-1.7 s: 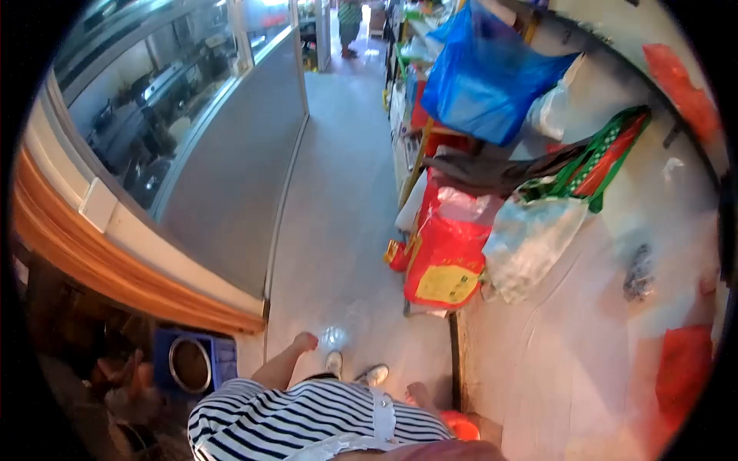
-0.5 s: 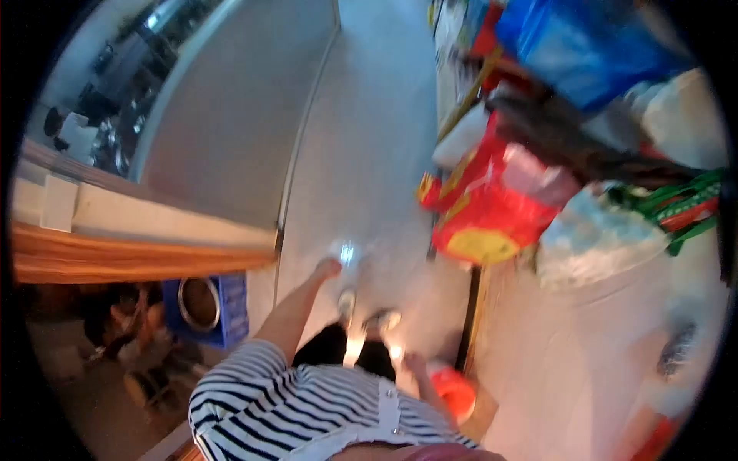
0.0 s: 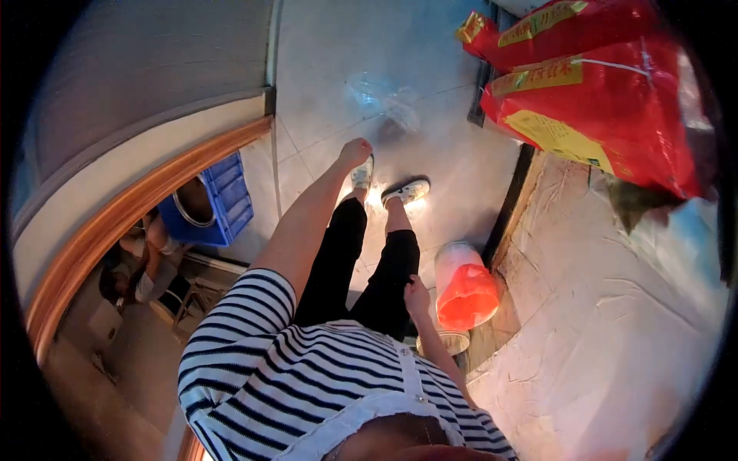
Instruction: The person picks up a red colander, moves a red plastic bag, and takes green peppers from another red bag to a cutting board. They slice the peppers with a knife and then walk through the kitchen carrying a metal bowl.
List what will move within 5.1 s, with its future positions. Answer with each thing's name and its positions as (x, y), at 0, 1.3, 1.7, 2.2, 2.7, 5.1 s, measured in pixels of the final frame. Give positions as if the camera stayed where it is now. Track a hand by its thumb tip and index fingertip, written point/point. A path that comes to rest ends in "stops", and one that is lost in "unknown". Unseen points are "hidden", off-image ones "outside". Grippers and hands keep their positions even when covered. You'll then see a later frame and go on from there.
clear plastic bag: (383, 101) (396, 181) (438, 249) (469, 401) outside hidden
left hand: (369, 147)/(366, 149) (400, 310)/(421, 299) (418, 406)/(430, 402) outside unknown
right hand: (409, 284)/(412, 278) (416, 330)/(442, 328) (419, 371)/(418, 367) outside outside unknown

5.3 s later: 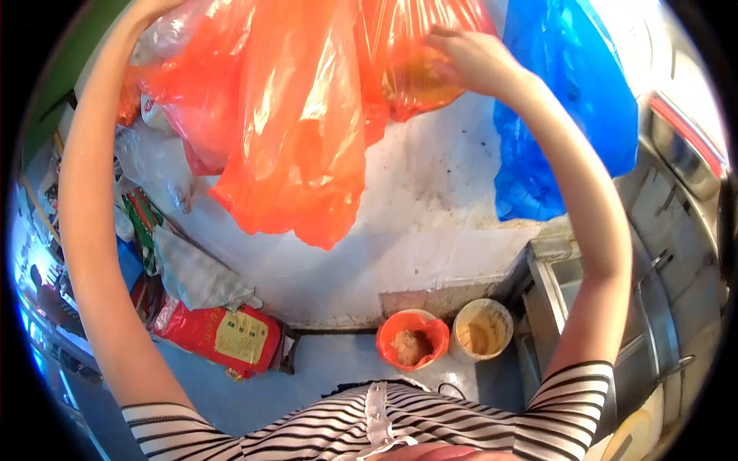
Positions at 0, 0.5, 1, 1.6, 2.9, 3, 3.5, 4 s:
red plastic bag: (424, 60) (430, 28) (500, 29) (428, 42) (570, 427) (546, 429) outside outside
left hand: outside (381, 34)/(367, 29) (334, 61)/(322, 42) (362, 30)/(345, 17) (525, 365)/(531, 294) (510, 391)/(515, 335) (609, 417)/(618, 402) (631, 439)/(631, 435)
right hand: (441, 61)/(428, 41) (392, 28)/(401, 18) outside outside unknown

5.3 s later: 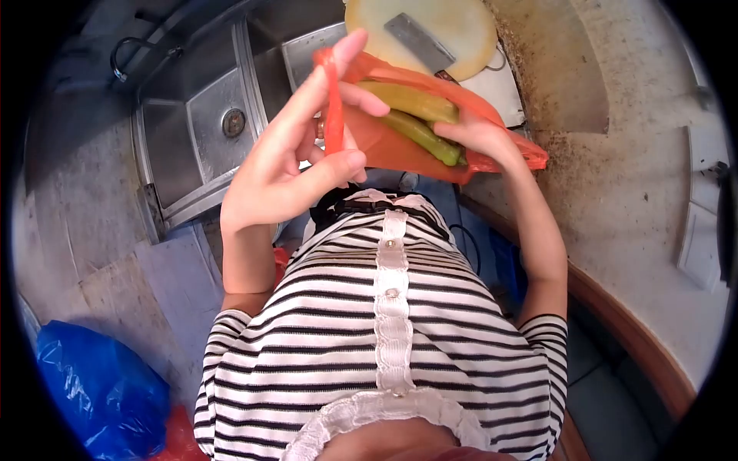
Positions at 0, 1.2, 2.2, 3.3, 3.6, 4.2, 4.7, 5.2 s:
red plastic bag: (409, 121) (405, 155) (424, 142) (302, 81) (262, 121) (139, 206) (192, 264) (280, 405)
bunch of green peppers: (409, 121) (401, 144) hidden (452, 61) outside (405, 19) (333, 158) hidden
left hand: (360, 156)/(343, 45) (372, 147)/(347, 29) (505, 259)/(580, 175) (199, 116)/(211, 103) (182, 185)/(189, 183) (108, 259)/(112, 250) (177, 329)/(170, 318) (271, 419)/(263, 412)
right hand: (437, 130)/(440, 97) (486, 47)/(489, 42) (416, 176)/(386, 148) (488, 47)/(460, 10) outside (373, 9)/outside (235, 228)/(179, 199) (259, 404)/(255, 406)

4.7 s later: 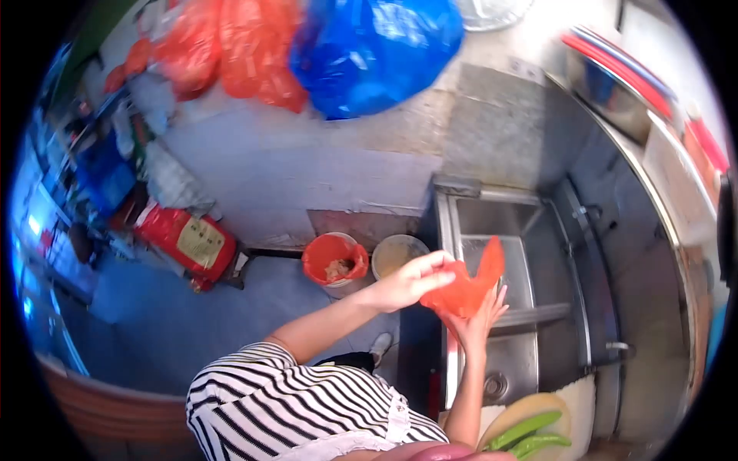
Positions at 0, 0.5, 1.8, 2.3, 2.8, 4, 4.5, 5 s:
red plastic bag: (464, 288) (282, 250) hidden hidden hidden hidden hidden hidden
left hand: (451, 276)/(457, 271) (270, 228)/(278, 221) (194, 17)/(197, 11) unknown
right hand: (454, 310)/(496, 282) (295, 233)/(294, 227) (301, 177)/(300, 164) unknown

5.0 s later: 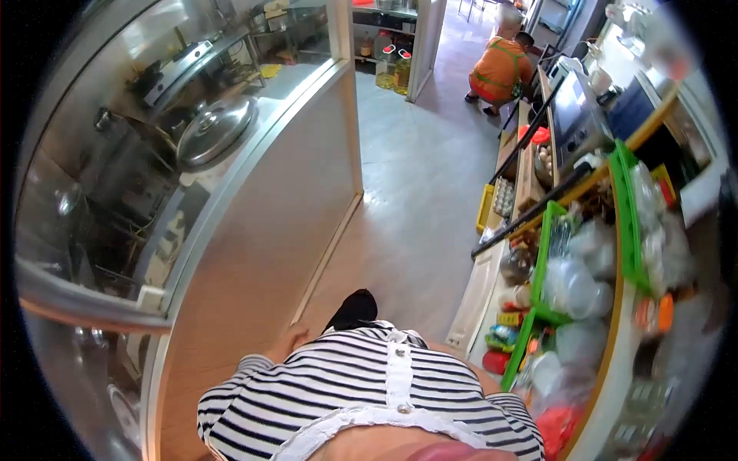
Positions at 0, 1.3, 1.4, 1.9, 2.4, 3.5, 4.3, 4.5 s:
metal bowl: hidden hidden hidden hidden hidden (321, 21) (331, 5) (328, 4)
metal bowl: hidden hidden hidden hidden hidden (321, 21) (331, 5) (328, 4)
left hand: (305, 331)/(309, 330) (365, 118)/(367, 121) (357, 107)/(358, 110) (343, 39)/(344, 42) (322, 20)/(324, 22) (315, 21)/(314, 23) (327, 10)/(327, 9) (324, 9)/(323, 9)
right hand: (412, 334)/(409, 334) (412, 75)/(412, 79) (402, 66)/(403, 70) (408, 64)/(409, 67) (370, 24)/(370, 26) (345, 18)/(344, 21) outside/(336, 0) outside

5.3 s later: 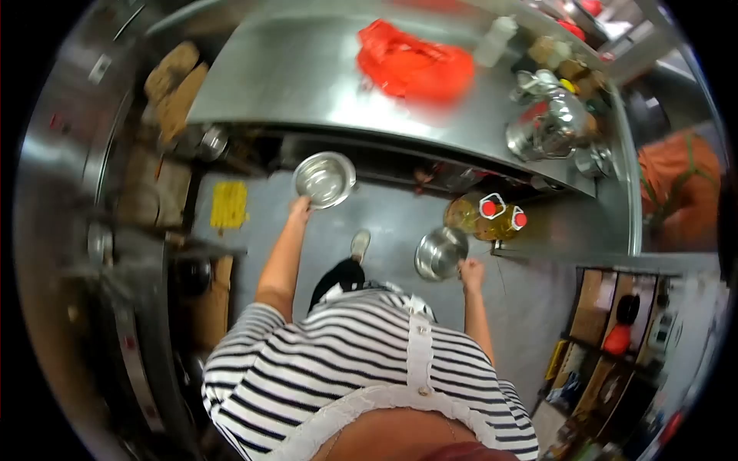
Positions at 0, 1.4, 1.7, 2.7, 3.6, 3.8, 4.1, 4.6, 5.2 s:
metal bowl: (441, 254) (449, 381) (480, 393) (529, 434) outside outside outside outside outside
left hand: (311, 197)/(310, 195) (479, 285)/(472, 283) (459, 298)/(458, 292) (556, 390)/(548, 383) (557, 457)/(557, 454) (543, 460)/(542, 459) (544, 450)/(544, 449) outside outside
right hand: (461, 263)/(465, 268) (445, 394)/(442, 394) (473, 406)/(472, 405) (521, 441)/(519, 439) outside outside outside outside outside

